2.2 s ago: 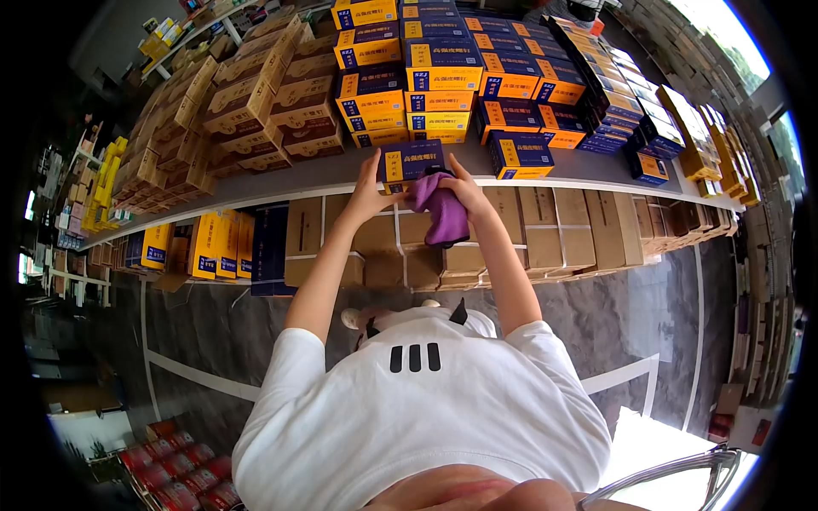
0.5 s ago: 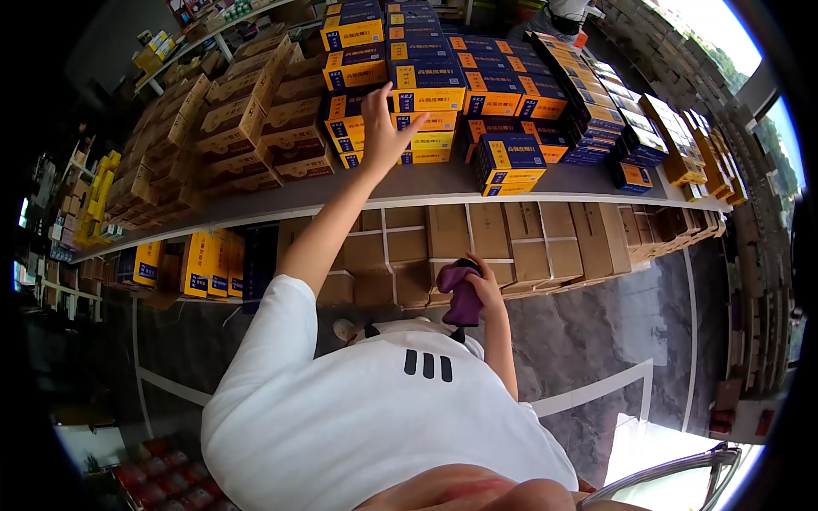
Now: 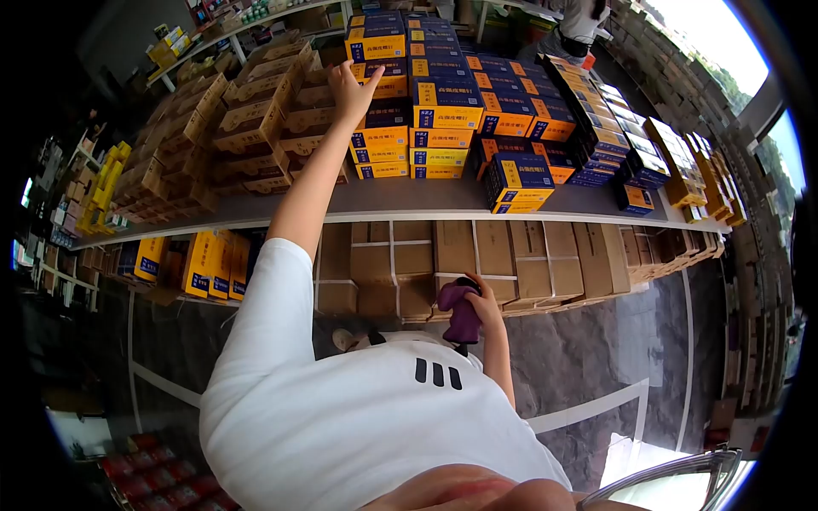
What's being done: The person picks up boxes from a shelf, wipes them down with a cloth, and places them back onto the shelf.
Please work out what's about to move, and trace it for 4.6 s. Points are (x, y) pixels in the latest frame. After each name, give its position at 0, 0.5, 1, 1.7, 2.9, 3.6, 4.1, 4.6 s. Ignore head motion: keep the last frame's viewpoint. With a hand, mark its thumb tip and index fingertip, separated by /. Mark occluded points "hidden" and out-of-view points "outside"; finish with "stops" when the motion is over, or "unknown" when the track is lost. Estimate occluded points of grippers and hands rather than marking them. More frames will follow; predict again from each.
purple cloth: (459, 310) (449, 300) (436, 294) (453, 290) (388, 183) (411, 195) (454, 228) (413, 237)
blue and yellow box: (376, 41) (375, 41) (374, 42) (356, 182) (410, 190) (396, 193) stops
left hand: (384, 73)/(353, 63) (375, 47)/(347, 48) (372, 53)/(337, 38) (353, 217)/(327, 168) (394, 224)/(377, 185) (397, 220)/(380, 179) (404, 221)/(361, 179) (396, 235)/(360, 184)
right hand: (465, 295)/(464, 272) (457, 285)/(457, 266) (443, 278)/(441, 262) (458, 276)/(455, 260) (380, 194)/(375, 186) (420, 218)/(405, 197) (465, 216)/(454, 206) (421, 218)/(433, 200)

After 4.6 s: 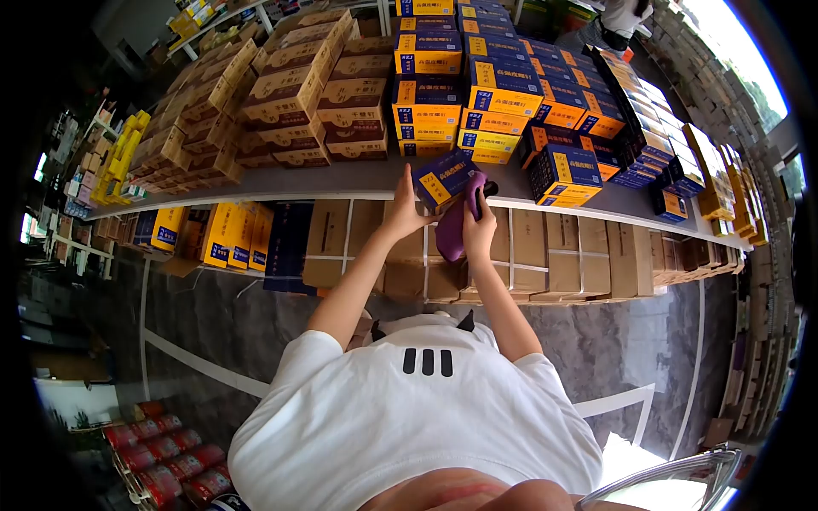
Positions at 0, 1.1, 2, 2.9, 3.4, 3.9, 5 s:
purple cloth: (458, 224) (448, 235) (463, 192) (455, 237) (465, 238) (376, 234) (461, 266)
left hand: (438, 218)/(405, 162) (433, 218)/(414, 183) (420, 194)/(434, 170) (438, 212)/(469, 164) (457, 182)/(435, 151) (445, 165)/(437, 155) (442, 191)/(413, 173)
right hand: (468, 204)/(481, 186) (461, 214)/(476, 194) (454, 223)/(451, 190) (473, 222)/(481, 196) (482, 228)/(492, 209) (383, 212)/(384, 201) (482, 254)/(486, 245)

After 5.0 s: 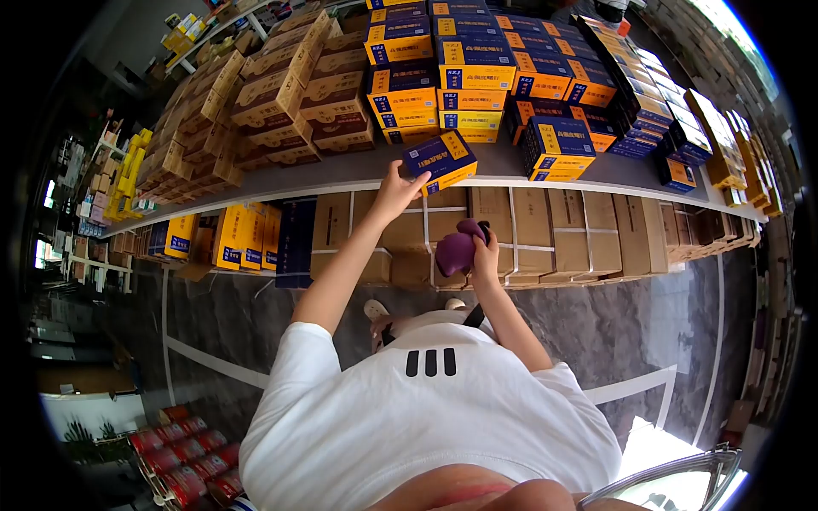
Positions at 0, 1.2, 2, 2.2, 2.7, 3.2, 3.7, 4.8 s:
purple cloth: (456, 249) (480, 216) (442, 245) (453, 242) (471, 238) (464, 248) (450, 254) (458, 258)
blue and yellow box: (440, 162) (453, 163) (455, 164) (464, 162) (495, 155) stops
blue and yellow box: outside outside outside outside outside outside outside (355, 110)
left hand: (426, 174)/(399, 160) (437, 200)/(438, 193) (419, 165)/(415, 148) (426, 176)/(425, 157) (462, 188)/(466, 167) (365, 50)/(368, 46) outside (353, 151)/(311, 106)
right hand: (476, 235)/(481, 226) (493, 196)/(507, 188) (443, 227)/(449, 199) (464, 216)/(479, 191) (481, 216)/(501, 189) (475, 231)/(481, 210) (463, 243)/(473, 224) (465, 240)/(466, 222)

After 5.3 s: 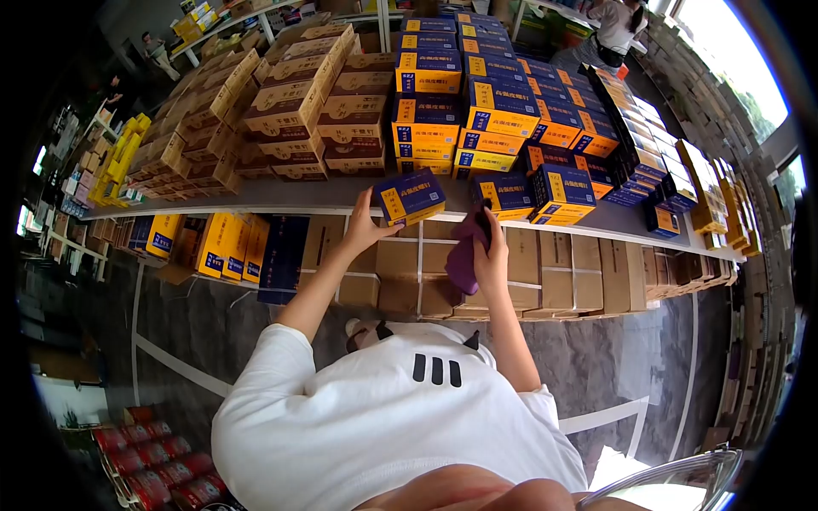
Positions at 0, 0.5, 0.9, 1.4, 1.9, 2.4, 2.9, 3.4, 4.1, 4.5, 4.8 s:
purple cloth: (465, 253) (389, 190) (387, 182) (415, 191) (437, 200) (428, 178) (428, 246) (390, 254) (380, 266) (392, 265) (419, 241)
left hand: (399, 226)/(375, 187) (395, 227)/(374, 190) (398, 228)/(378, 192) (396, 222)/(376, 187) (399, 226)/(376, 187) (401, 227)/(377, 187) (400, 226)/(374, 187) (392, 228)/(375, 187) (391, 218)/(375, 186) (405, 221)/(379, 209) (407, 222)/(405, 230)
right hand: (477, 239)/(486, 209) (382, 212)/(379, 201) (377, 201)/(371, 190) (398, 215)/(395, 200) (422, 216)/(421, 194) (407, 191)/(407, 183) (435, 235)/(427, 214) (406, 238)/(415, 220) (389, 245)/(401, 229) (409, 243)/(421, 228) (436, 227)/(451, 212)

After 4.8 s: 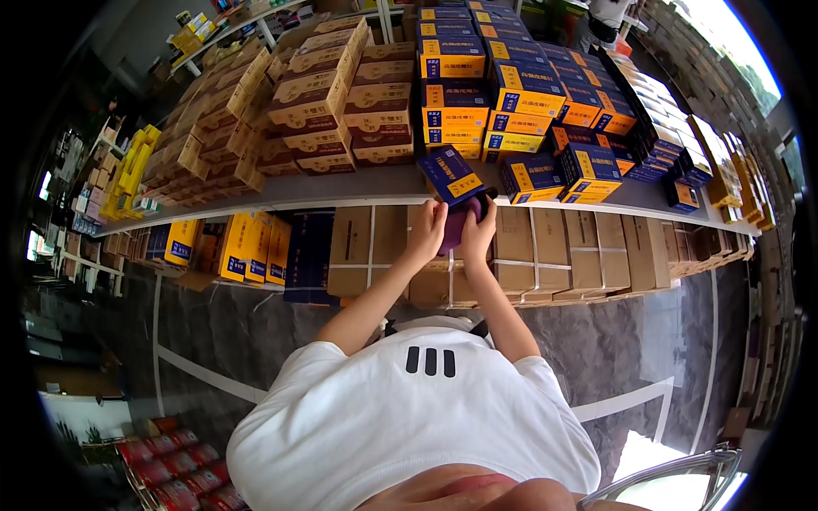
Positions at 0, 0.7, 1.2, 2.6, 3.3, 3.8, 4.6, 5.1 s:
purple cloth: (456, 225) (444, 251) (451, 199) (405, 237) (430, 216) (422, 209) (444, 236) (429, 229)
left hand: (445, 205)/(442, 214) (415, 182)/(441, 155) (404, 177)/(439, 161) (414, 185)/(419, 178) (404, 196)/(419, 180) (402, 192)/(419, 180) (403, 197)/(420, 180) (394, 194)/(403, 170)
right hand: (473, 209)/(486, 194) (451, 235)/(457, 207) (437, 221)/(432, 203) (426, 218)/(441, 206) (447, 210)/(471, 194) (417, 237)/(406, 215) (467, 226)/(476, 205) (445, 216)/(453, 189)

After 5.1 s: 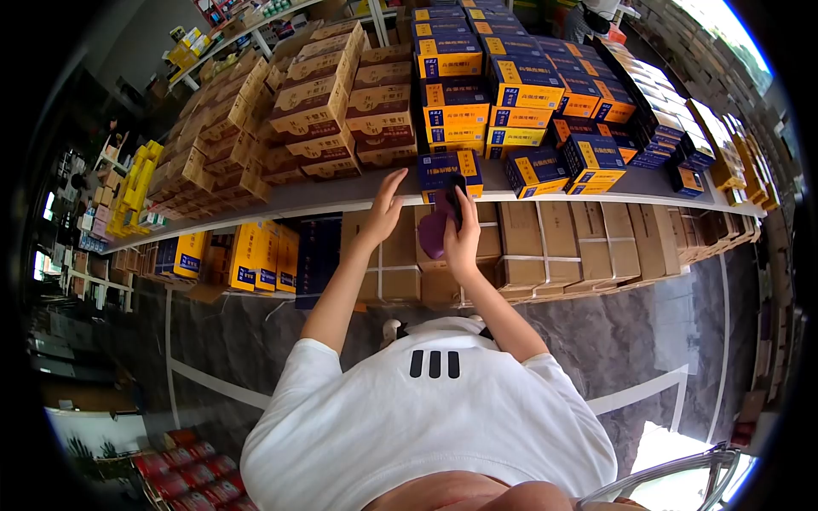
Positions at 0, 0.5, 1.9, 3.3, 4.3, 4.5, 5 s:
purple cloth: (437, 227) (438, 202) (473, 293) (524, 264) (504, 265) stops
blue and yellow box: (450, 174) (450, 174) (459, 188) (551, 161) stops
left hand: (401, 195)/(408, 171) (390, 204)/(391, 186) (463, 175)/(431, 139) (537, 187)/(501, 141) (446, 58)/(395, 51) (459, 75)/(400, 55) (446, 73)/(390, 40)
right hand: (453, 214)/(459, 186) (430, 195)/(428, 178) (465, 271)/(456, 259) (538, 250)/(536, 227) (515, 247)/(509, 226) stops

